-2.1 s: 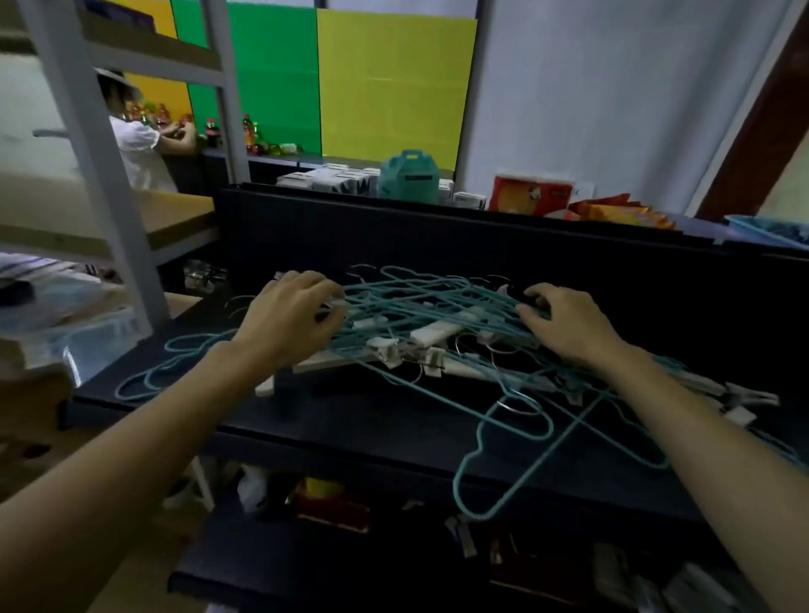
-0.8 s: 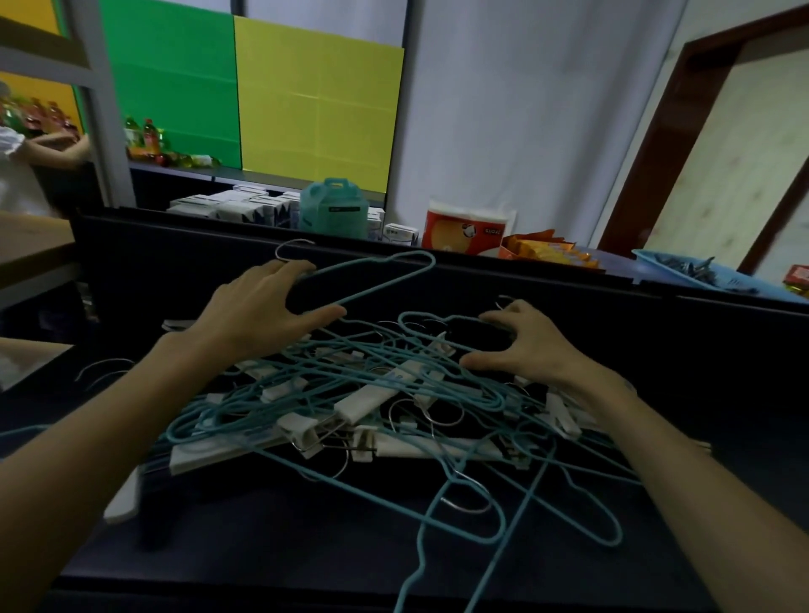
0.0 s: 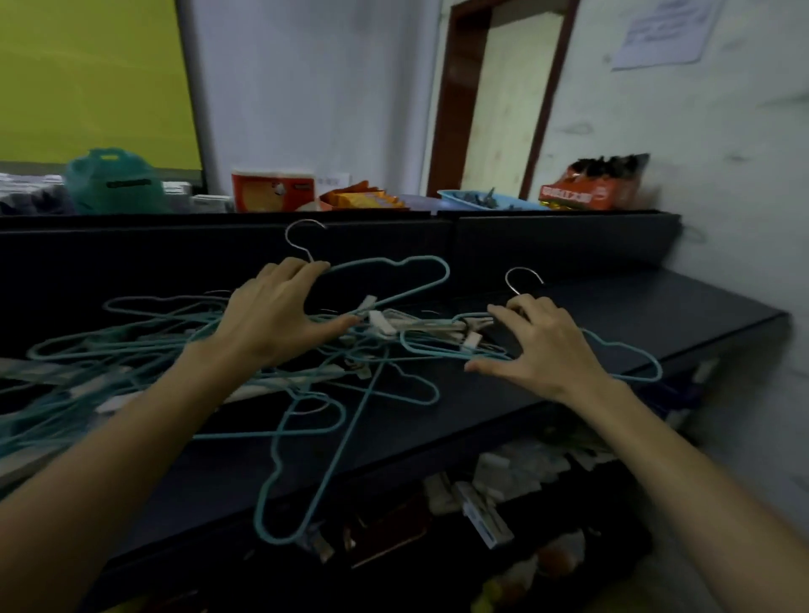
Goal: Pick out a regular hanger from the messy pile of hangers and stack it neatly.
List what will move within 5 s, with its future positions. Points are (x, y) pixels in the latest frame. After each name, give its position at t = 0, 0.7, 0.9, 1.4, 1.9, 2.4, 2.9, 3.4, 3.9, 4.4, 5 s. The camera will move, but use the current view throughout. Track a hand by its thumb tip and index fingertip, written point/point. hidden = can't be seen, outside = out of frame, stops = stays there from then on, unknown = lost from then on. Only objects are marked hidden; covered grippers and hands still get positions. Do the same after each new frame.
teal hanger: (322, 301) (542, 339) (563, 328) (561, 314) (566, 309) (565, 306) (562, 306) (566, 307) (575, 313) (575, 313) hidden
teal hanger: (531, 348) (709, 364) (702, 341) (665, 317) (637, 318) (560, 314) (549, 316) stops
left hand: (357, 316)/(326, 255) (574, 351)/(541, 311) (591, 340)/(564, 304) (585, 323)/(562, 299) (579, 316)/(558, 289) (538, 321)/(514, 289) (525, 317)/(515, 293) (531, 317)/(520, 293) (569, 334)/(542, 312) (507, 465)/(462, 441) (241, 565)/(183, 519)
right hand: (467, 361)/(490, 308) (693, 371)/(683, 331) (684, 343)/(678, 311) (646, 314)/(642, 292) (628, 316)/(617, 295) (554, 319)/(547, 288) (549, 319)/(543, 292) (601, 314)/(595, 294) (606, 330)/(585, 305) (555, 419)/(510, 376) (376, 481)/(351, 415)

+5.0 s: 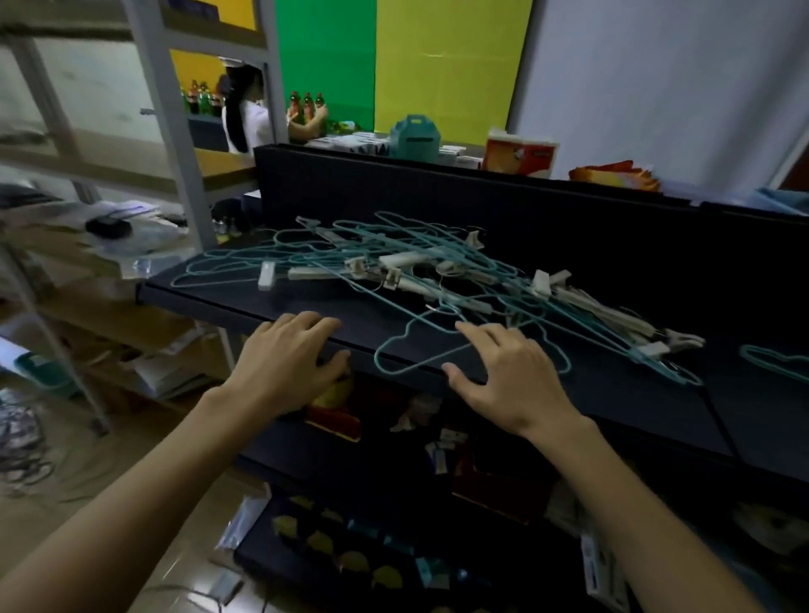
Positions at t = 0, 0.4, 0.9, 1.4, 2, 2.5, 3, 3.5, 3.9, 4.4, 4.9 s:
teal hanger: hidden hidden (379, 232) (393, 234) (392, 217) (467, 227) (689, 324) outside outside outside outside
teal hanger: hidden (439, 230) (430, 229) (428, 221) (448, 196) (555, 210) outside outside outside outside outside
left hand: (351, 350)/(342, 316) (365, 276)/(359, 257) (389, 235)/(380, 214) (391, 244)/(393, 215) (375, 223)/(373, 199) (445, 237)/(447, 203) (661, 331)/(643, 277) outside outside outside outside/(804, 328)
right hand: (445, 364)/(457, 319) (450, 267)/(462, 241) (424, 241)/(454, 224) (423, 235)/(453, 202) (451, 211)/(482, 174) (556, 241)/(616, 185) outside outside outside outside outside

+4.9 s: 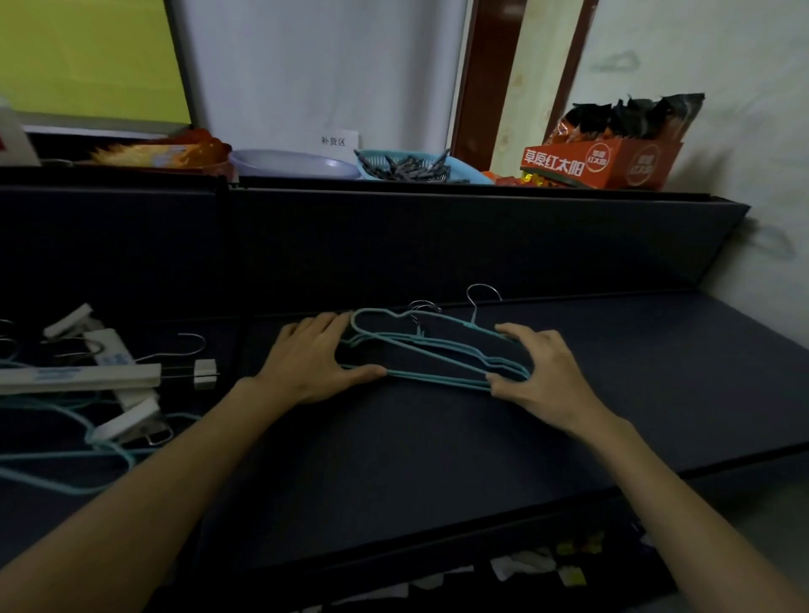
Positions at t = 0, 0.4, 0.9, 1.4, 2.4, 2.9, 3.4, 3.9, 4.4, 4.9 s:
teal hanger: (458, 345) (413, 356) stops
left hand: (388, 370)/(354, 309) (354, 372)/(320, 305) (360, 380)/(331, 320) (144, 485)/(116, 426) outside outside outside outside outside outside
right hand: (485, 380)/(494, 323) (433, 384)/(436, 328) (425, 367)/(430, 314) (246, 445)/(258, 362) outside outside outside outside outside outside

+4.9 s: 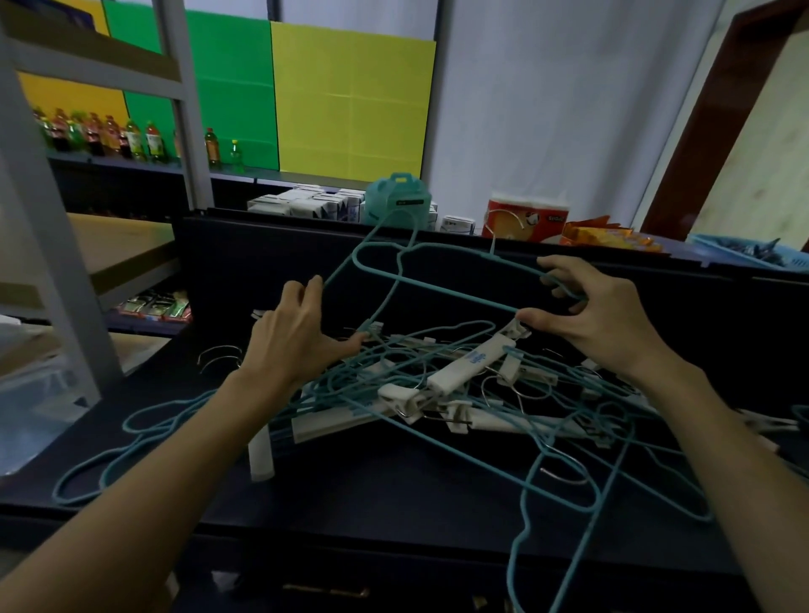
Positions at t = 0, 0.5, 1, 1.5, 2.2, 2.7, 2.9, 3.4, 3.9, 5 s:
teal hanger: (480, 281) (481, 277) (507, 253) (790, 323) outside outside outside outside outside outside
teal hanger: (348, 310) (340, 293) (367, 269) (544, 291) outside (799, 371) (798, 366) outside outside outside
left hand: (363, 336)/(312, 269) (365, 305)/(315, 290) (402, 276)/(339, 219) (608, 311)/(536, 243) outside outside outside outside outside outside
right hand: (524, 316)/(536, 260) (518, 309)/(528, 257) (538, 298)/(564, 236) outside outside outside outside outside outside outside

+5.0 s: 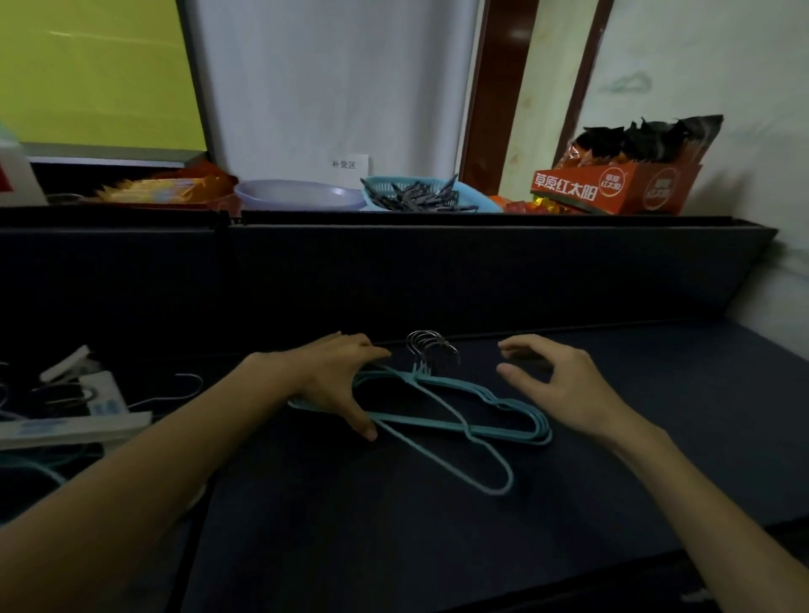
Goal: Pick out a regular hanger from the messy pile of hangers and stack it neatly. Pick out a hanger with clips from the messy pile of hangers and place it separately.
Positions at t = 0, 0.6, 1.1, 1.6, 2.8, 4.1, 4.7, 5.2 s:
teal hanger: (398, 404) (413, 393) (425, 395) (399, 420) stops
teal hanger: hidden hidden hidden hidden hidden outside outside (296, 471)
left hand: (378, 431)/(390, 348) (391, 437)/(378, 355) (391, 430)/(383, 345) (211, 521)/(171, 436) outside outside outside (211, 540)/(205, 393)
right hand: (497, 371)/(494, 349) (461, 441)/(468, 365) (472, 443)/(463, 366) (331, 444)/(328, 358) outside/(60, 384) outside/(6, 399) outside outside

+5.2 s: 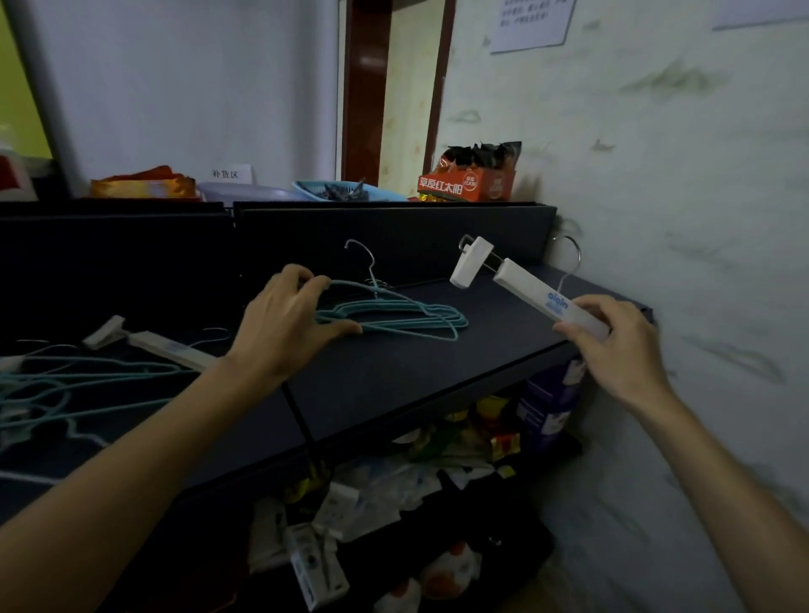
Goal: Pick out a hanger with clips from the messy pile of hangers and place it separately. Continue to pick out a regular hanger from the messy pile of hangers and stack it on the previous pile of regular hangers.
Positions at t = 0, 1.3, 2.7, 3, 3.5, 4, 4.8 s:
teal hanger: (373, 312) (366, 270) (395, 312) (395, 312) (395, 312) (395, 312) hidden
white clip hanger: (551, 301) (529, 242) (506, 283) (507, 282) (538, 273) hidden hidden
left hand: (356, 330)/(321, 279) (427, 286)/(448, 239) (477, 294)/(457, 283) (475, 292)/(454, 280) (442, 304)/(407, 290) (134, 485)/(72, 435) outside
right hand: (555, 326)/(570, 306) (529, 260)/(538, 254) (510, 289)/(504, 282) (507, 290)/(495, 276) (461, 279)/(449, 251) (252, 347)/(234, 295) outside/(20, 342)

